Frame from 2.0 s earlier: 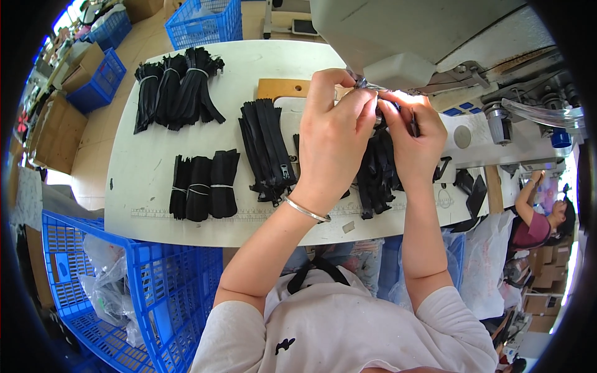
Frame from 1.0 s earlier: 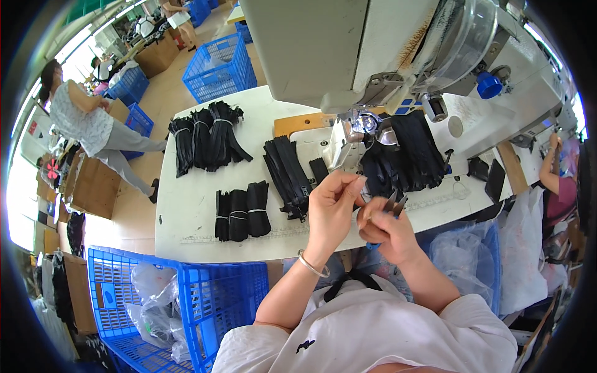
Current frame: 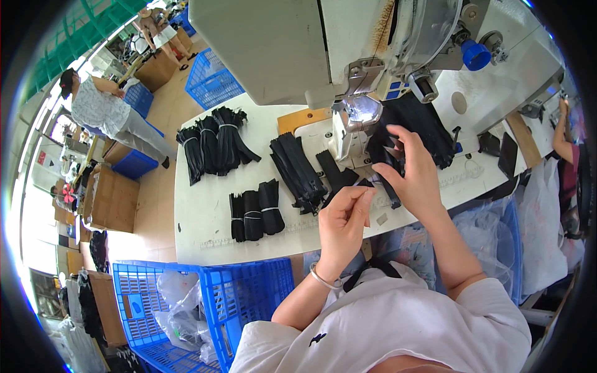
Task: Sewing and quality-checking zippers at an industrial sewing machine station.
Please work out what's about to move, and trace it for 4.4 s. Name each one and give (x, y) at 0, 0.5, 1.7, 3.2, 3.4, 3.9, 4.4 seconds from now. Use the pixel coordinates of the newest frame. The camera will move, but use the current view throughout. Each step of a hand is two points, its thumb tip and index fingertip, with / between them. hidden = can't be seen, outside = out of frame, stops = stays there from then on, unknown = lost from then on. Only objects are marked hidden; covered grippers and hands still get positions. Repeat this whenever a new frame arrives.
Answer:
blue-handled thread snips: (398, 156) (395, 169) (476, 179) (384, 193) (381, 196) (389, 207) (397, 200)
black zipper: (333, 174) (333, 174) (350, 176) (354, 188) (356, 188) stops
left hand: (367, 194)/(373, 192) (321, 242)/(325, 242) (347, 201)/(340, 207) (351, 213)/(349, 205) stops
right hand: (380, 161)/(390, 131) (382, 182)/(385, 161) (359, 216)/(365, 196) (383, 203)/(385, 186) (381, 206)/(384, 191) (374, 213)/(375, 208) (388, 210)/(390, 188)

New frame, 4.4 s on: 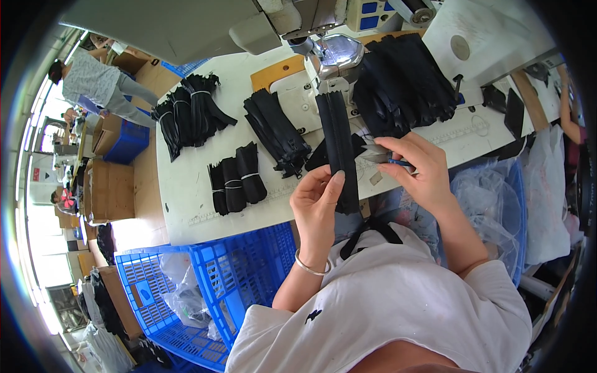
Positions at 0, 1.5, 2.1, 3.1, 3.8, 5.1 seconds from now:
blue-handled thread snips: (390, 159) (485, 120) (491, 122) stops
black zipper: (339, 151) (306, 128) (363, 99) (329, 100) (341, 97) (330, 93)
left hand: (339, 176)/(336, 167) (306, 146)/(307, 144) (348, 99)/(344, 100) (322, 87)/(319, 90) (336, 105)/(338, 105) (332, 113)/(331, 113)
right hand: (380, 170)/(382, 145) (483, 123)/(492, 116) (367, 127)/(372, 131) (350, 116)/(355, 129) (362, 108)/(366, 122) (351, 123)/(357, 141)

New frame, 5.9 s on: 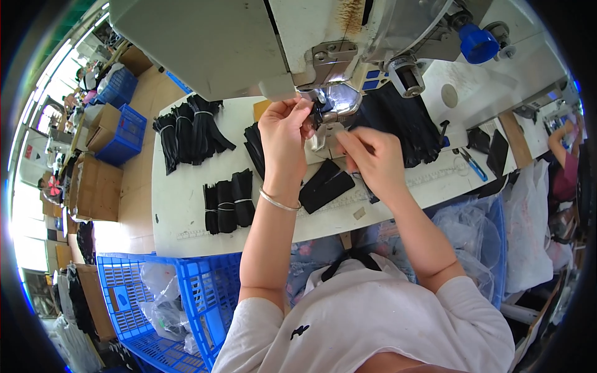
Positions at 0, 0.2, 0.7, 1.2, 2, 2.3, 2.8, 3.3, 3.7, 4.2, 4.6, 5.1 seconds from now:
blue-handled thread snips: (473, 164) (473, 164) (467, 160) (487, 161) (407, 158) (336, 159) (321, 143) (317, 156) (336, 158) (340, 165) (326, 163) (350, 202)
black zipper: (315, 110) (314, 108) (312, 108) (249, 134) (295, 133) (283, 145) (291, 149) (296, 160) (281, 166) (279, 161) (298, 163) (295, 156)
left hand: (306, 98)/(305, 102) (302, 95)/(301, 98) (296, 100)/(299, 108) (274, 143)/(280, 146) (304, 151)/(309, 140) (284, 166)/(292, 165) (296, 177)/(297, 180) (289, 187)/(303, 189) (288, 195)/(286, 202) (286, 185)/(301, 189) (298, 187)/(307, 190) (301, 181)/(310, 185)
right hand: (343, 138)/(344, 153) (401, 167)/(396, 179) (473, 171)/(476, 166) (489, 166)/(493, 156) (334, 162)/(332, 160) (345, 164)/(340, 162) (316, 151)/(324, 136) (312, 164)/(322, 150) (333, 162)/(343, 155) (330, 176)/(343, 160) (322, 168)/(335, 156) (335, 210)/(335, 203)

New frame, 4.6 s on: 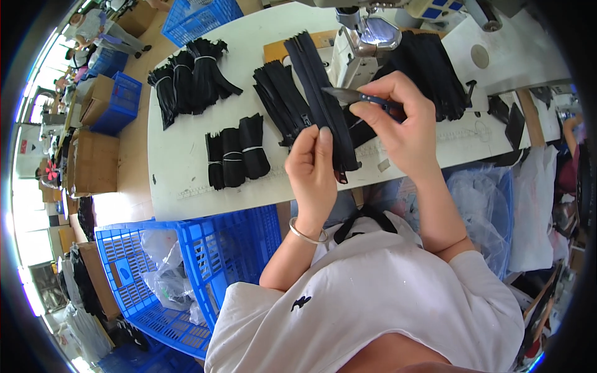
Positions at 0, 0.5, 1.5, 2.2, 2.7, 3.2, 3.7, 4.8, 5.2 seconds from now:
blue-handled thread snips: (364, 99) (383, 150) (413, 122) (421, 146) (422, 116) (360, 109) (365, 110) (429, 48) (430, 48)
black zipper: (322, 103) (319, 95) (348, 45) (339, 53) (277, 47) (316, 73) (347, 84) (321, 81) (316, 84)
shiny metal bobbin cover: (381, 35) (381, 35) (381, 35) (381, 35) (381, 35) (381, 35) (381, 35) (404, 45) (404, 45)
left hand: (322, 131)/(331, 135) (328, 122)/(337, 129) (339, 34)/(345, 43) (327, 24)/(333, 33) (279, 47)/(284, 57) (303, 117)/(312, 133) (326, 120)/(343, 140) (322, 133)/(324, 141) (316, 130)/(324, 137)
right hand: (356, 107)/(370, 95) (363, 158)/(362, 151) (389, 118)/(386, 118) (402, 140)/(396, 148) (400, 114)/(398, 114) (351, 122)/(360, 100) (355, 124)/(365, 103) (423, 49)/(401, 22) (423, 50)/(401, 26)

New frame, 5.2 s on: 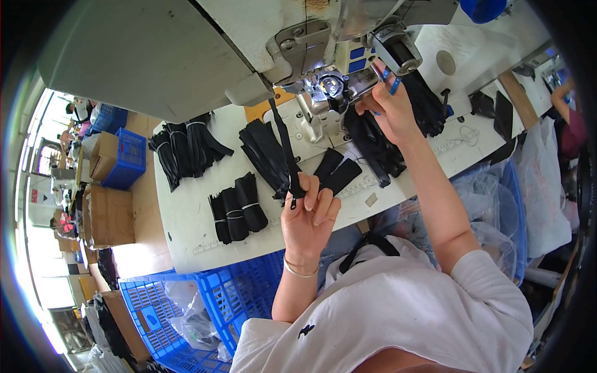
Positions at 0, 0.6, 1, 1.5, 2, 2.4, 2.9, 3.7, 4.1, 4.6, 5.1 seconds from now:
blue-handled thread snips: (387, 77) (376, 106) (343, 92) (367, 183) (458, 135) stops
black zipper: (285, 147) (289, 148) (278, 157) (292, 154) (277, 159) (274, 152) stops
black zipper: hidden hidden hidden hidden hidden hidden (383, 131) (381, 157) (381, 168) (397, 171) (389, 180)
black fabric strip: hidden hidden hidden hidden hidden hidden (342, 164) (340, 176) (340, 176) (345, 176) (347, 173)
small stack of black fabric strips: (336, 172) (336, 172) (336, 172) (336, 172) (336, 172) (336, 172) (334, 168) (336, 179) (336, 179) (334, 176) (347, 163)
shiny metal bobbin cover: (361, 83) (327, 85) stops
left hand: (293, 189)/(302, 192) (293, 186)/(305, 188) (296, 183)/(306, 196) (292, 188)/(305, 193) (278, 173)/(279, 186) (326, 189)/(321, 180) (362, 184)/(344, 163) (390, 165)/(388, 170) (390, 188)/(386, 203) (363, 199)/(344, 195) (348, 188)/(332, 190)
right hand: (379, 84)/(358, 60) (334, 96)/(341, 75) (337, 97)/(340, 80) (346, 197)/(340, 175) (457, 139)/(461, 125) (402, 141)/(406, 125) (376, 114)/(370, 100) (410, 194)/(402, 181) (395, 212)/(397, 212) (419, 203)/(415, 191) (408, 211)/(411, 210)

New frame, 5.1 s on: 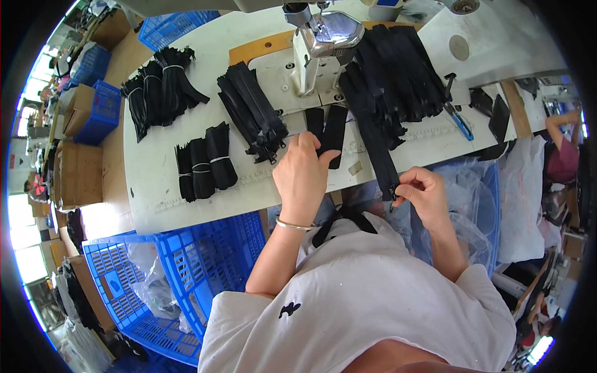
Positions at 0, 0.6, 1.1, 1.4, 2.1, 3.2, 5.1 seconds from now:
black zipper: (378, 151) (302, 126) (321, 135) (322, 132) (307, 92) (316, 74) (236, 76)
black fabric strip: (333, 136) hidden hidden hidden hidden hidden (236, 53)
left hand: (331, 153)/(314, 152) (315, 159)/(323, 158) (333, 151)/(336, 163) (332, 149)/(336, 157) (319, 103)/(321, 122) (319, 76)/(320, 90) (245, 92)/(247, 90)
right hand: (395, 187)/(397, 187) (349, 165)/(351, 160) (347, 159)/(351, 161) (351, 150)/(354, 162) (352, 149)/(356, 155) (333, 112)/(335, 119) (396, 107)/(396, 101)

